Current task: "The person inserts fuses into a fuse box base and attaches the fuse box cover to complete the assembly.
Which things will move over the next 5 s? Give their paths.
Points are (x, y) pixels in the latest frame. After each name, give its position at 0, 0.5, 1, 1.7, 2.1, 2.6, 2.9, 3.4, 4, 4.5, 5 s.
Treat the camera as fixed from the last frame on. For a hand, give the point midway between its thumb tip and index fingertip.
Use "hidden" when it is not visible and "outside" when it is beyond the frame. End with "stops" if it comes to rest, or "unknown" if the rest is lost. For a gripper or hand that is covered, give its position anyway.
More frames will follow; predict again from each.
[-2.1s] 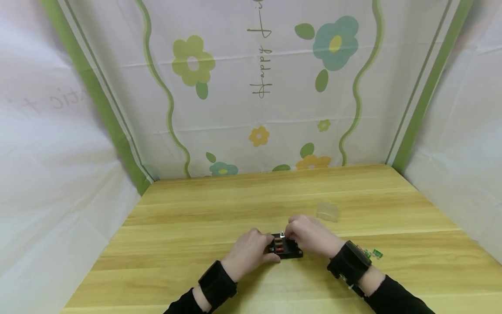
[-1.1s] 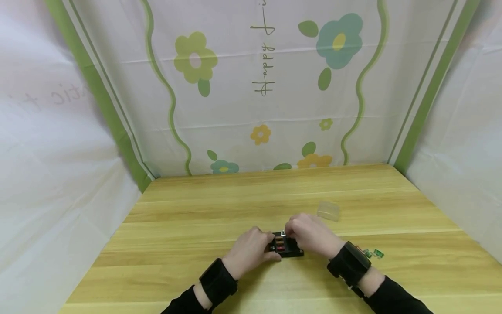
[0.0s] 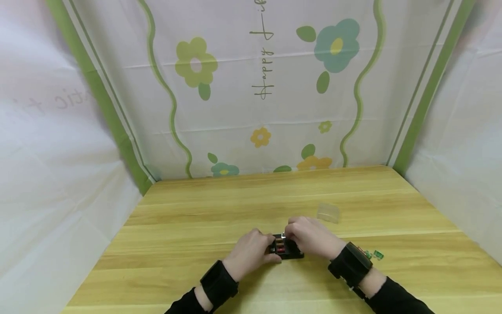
right hand: (290, 241) (290, 241) (289, 244) (301, 243) (314, 242) (332, 232) (343, 233) (358, 243) (368, 256) (369, 256) (367, 253)

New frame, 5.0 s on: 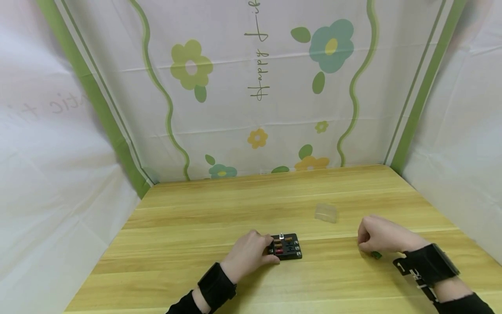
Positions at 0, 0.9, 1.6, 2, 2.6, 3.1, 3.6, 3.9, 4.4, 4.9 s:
green blade fuse: hidden (356, 234) (354, 227) (354, 225) (349, 226) (347, 226) (343, 228) (340, 228) (334, 229) (329, 230)
right hand: (364, 252) (357, 238) (352, 228) (354, 226) (349, 228) (347, 228) (341, 229) (339, 230) (335, 231) (329, 232)

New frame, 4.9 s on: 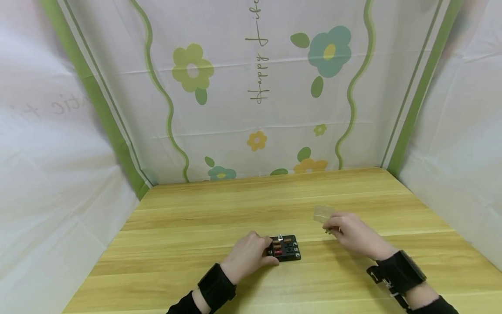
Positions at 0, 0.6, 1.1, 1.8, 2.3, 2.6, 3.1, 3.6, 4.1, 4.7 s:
green blade fuse: (328, 231) (318, 233) (312, 233) (301, 238) (293, 242) (291, 243) hidden hidden hidden hidden
right hand: (328, 233) (317, 235) (311, 235) (299, 240) (293, 244) (290, 244) stops

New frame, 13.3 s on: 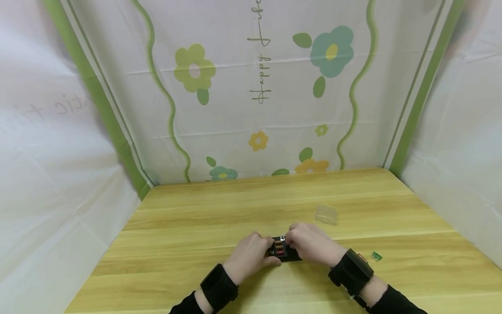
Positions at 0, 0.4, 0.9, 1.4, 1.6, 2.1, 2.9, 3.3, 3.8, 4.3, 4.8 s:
right hand: (290, 248) (290, 248) (290, 248) (290, 248) (290, 248) (290, 249) (298, 249) (308, 245) (330, 240) (357, 243) (373, 247)

